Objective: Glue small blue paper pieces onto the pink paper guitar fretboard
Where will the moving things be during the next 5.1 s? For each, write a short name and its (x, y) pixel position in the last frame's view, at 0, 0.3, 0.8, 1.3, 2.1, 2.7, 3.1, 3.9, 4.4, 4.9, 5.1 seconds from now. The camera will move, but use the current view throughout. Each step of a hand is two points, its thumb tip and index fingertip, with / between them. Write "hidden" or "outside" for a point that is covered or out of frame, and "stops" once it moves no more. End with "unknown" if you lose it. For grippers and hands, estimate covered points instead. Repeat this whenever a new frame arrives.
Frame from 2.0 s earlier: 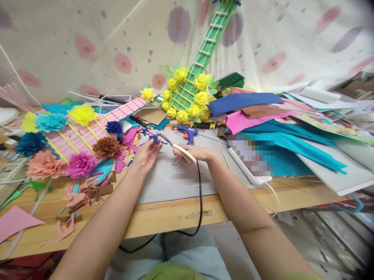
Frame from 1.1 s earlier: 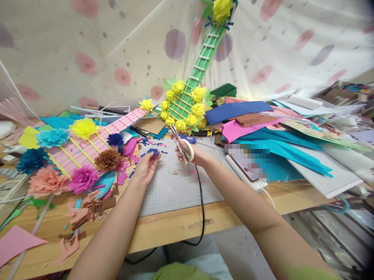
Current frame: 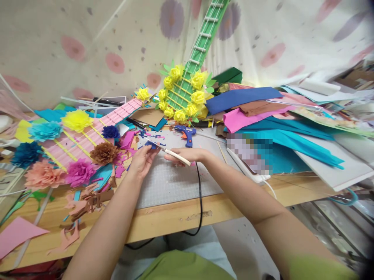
white-handled scissors: (170, 153) (169, 152) (171, 153) (175, 155) (183, 155) (184, 155) (186, 152) (180, 158) (181, 157) (181, 150) (174, 148)
small blue paper piece: (153, 145) (153, 146) (155, 147) (159, 150) (164, 154) (164, 158) (164, 158) (163, 155) (164, 157) (166, 154) (165, 154)
left hand: (151, 146)/(152, 144) (152, 147)/(152, 144) (154, 148)/(154, 145) (158, 150)/(159, 148) (162, 153)/(163, 153) (163, 156)/(165, 157) (165, 157)/(163, 158) (163, 154)/(161, 151) stops
right hand: (161, 159)/(172, 162) (160, 159)/(171, 161) (163, 159)/(173, 160) (170, 163)/(181, 161) (180, 164)/(189, 159) (182, 164)/(190, 160) (182, 160)/(192, 157) (175, 169)/(183, 160) (178, 169)/(185, 160) (173, 156)/(183, 155) (164, 151)/(167, 153)

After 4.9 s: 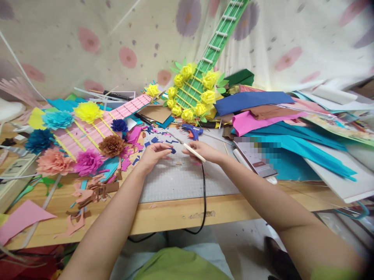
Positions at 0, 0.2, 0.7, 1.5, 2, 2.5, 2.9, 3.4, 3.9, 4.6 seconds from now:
white-handled scissors: (188, 148) (181, 145) (181, 137) (176, 138) (175, 145) (169, 147) (169, 147) (173, 148) (179, 149) (186, 154)
small blue paper piece: (173, 151) (172, 151) (170, 144) (167, 146) (153, 137) (153, 138) (155, 139) (158, 141) (163, 145) (167, 149)
left hand: (172, 151)/(170, 151) (171, 152)/(169, 149) (169, 145)/(169, 146) (168, 144)/(164, 146) (153, 139)/(151, 138) (154, 140)/(154, 138) (155, 141)/(154, 139) (157, 142)/(157, 141) (162, 145)/(161, 143) (166, 148)/(166, 147)
right hand: (180, 153)/(189, 153) (171, 147)/(174, 150) (169, 144)/(178, 141) (167, 142)/(174, 140) (169, 154)/(176, 152) (161, 153)/(172, 154) (159, 152)/(171, 153) (165, 155)/(175, 155) (174, 157)/(183, 155) (184, 161)/(188, 161)

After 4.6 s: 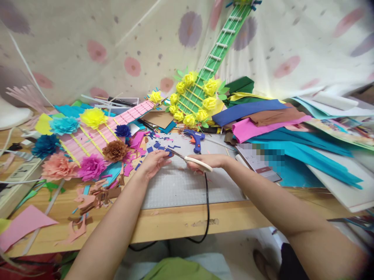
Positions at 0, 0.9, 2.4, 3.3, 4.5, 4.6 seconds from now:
white-handled scissors: (189, 159) (187, 159) (177, 149) (176, 143) (181, 149) (183, 151)
small blue paper piece: (169, 154) (170, 156) (170, 155) (170, 150) (163, 148) (164, 148)
left hand: (169, 154)/(169, 152) (171, 155)/(167, 157) (171, 154)/(169, 153) (172, 149)/(168, 150) (165, 146)/(162, 147) (165, 146)/(162, 147)
right hand: (187, 167)/(190, 167) (185, 166)/(187, 166) (168, 151)/(169, 154) (169, 150)/(175, 145) (178, 159)/(185, 152) (179, 163)/(186, 154)

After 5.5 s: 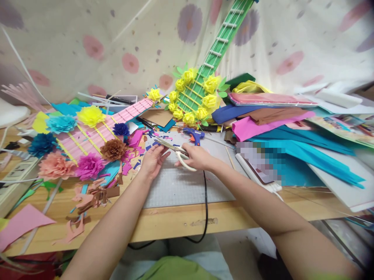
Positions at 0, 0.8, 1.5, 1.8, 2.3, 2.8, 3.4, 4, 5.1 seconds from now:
white-handled scissors: (178, 152) (182, 153) (184, 153) (184, 154) (186, 155) (183, 144) (178, 141) (177, 143) (171, 143)
left hand: (165, 146)/(163, 144) (167, 148)/(165, 147) (167, 148)/(165, 147) (169, 149)/(165, 148) (170, 150)/(166, 149) (173, 152)/(169, 153) (163, 144)/(166, 147) (167, 150)/(165, 151) (172, 154)/(170, 154)
right hand: (175, 163)/(182, 154) (179, 165)/(186, 154) (181, 167)/(188, 155) (181, 166)/(188, 156) (184, 166)/(190, 157) (175, 155)/(181, 148) (167, 153)/(176, 144) (168, 156)/(175, 148) (171, 156)/(174, 152)

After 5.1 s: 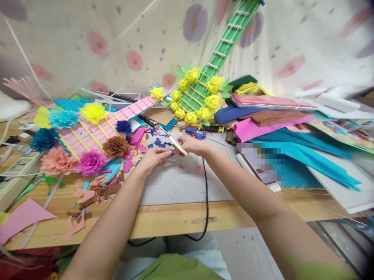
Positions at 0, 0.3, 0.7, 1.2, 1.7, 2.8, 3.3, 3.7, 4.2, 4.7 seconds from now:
white-handled scissors: (174, 142) (173, 149) (175, 140) (179, 152) (180, 153) (199, 144) (222, 140) (221, 161) stops
small blue paper piece: (172, 152) (175, 160) (171, 151) (161, 142) (161, 140) (160, 142) (150, 141) (162, 145) (168, 145) (166, 147)
left hand: (174, 152)/(172, 152) (177, 160)/(177, 160) (174, 153)/(171, 153) (163, 142)/(162, 140) (164, 142)/(162, 141) (167, 144)/(161, 145) (150, 139)/(146, 141) (167, 146)/(160, 147) (171, 146)/(165, 145) (169, 151)/(169, 149)
right hand: (173, 154)/(176, 151) (176, 161)/(176, 155) (171, 150)/(176, 146) (174, 164)/(181, 155) (173, 163)/(182, 156) (191, 145)/(194, 146) (216, 141)/(218, 144) (220, 162)/(225, 165) (204, 147)/(209, 147) (196, 142)/(201, 136)

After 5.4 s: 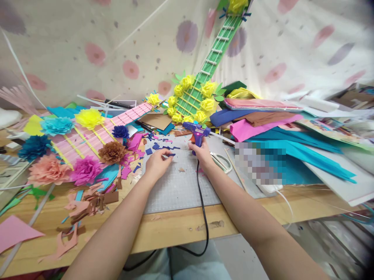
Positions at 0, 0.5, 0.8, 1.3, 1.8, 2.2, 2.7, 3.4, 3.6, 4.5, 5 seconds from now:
blue hot glue gun: (198, 132) (186, 138) (194, 135) (197, 132) (198, 132) (198, 132) (197, 133) (192, 135) (190, 136) (189, 136) (192, 135)
pink paper guitar with flowers: (89, 140) (89, 140) (89, 140) (82, 134) (116, 150) (122, 158) (108, 156) stops
small blue paper piece: (170, 155) (173, 155) (181, 147) (181, 147) (181, 147) (181, 147) (181, 147) (179, 149) (178, 151) (178, 149) (179, 147)
left hand: (172, 157)/(172, 155) (178, 158)/(175, 158) (159, 144)/(155, 140) (132, 125)/(121, 113) (140, 128)/(132, 124) (149, 142)/(143, 134) (159, 132)/(156, 121) (180, 150)/(176, 149) (179, 150)/(177, 150) (179, 149)/(177, 148) (173, 147)/(173, 145)
right hand: (189, 143)/(194, 139) (176, 155)/(183, 144) (181, 148)/(190, 141) (184, 145)/(193, 139) (185, 145)/(194, 139) (185, 145)/(193, 139) (184, 146)/(193, 139) (181, 149)/(189, 141) (180, 150)/(188, 142) (179, 148)/(187, 142) (182, 146)/(190, 141)

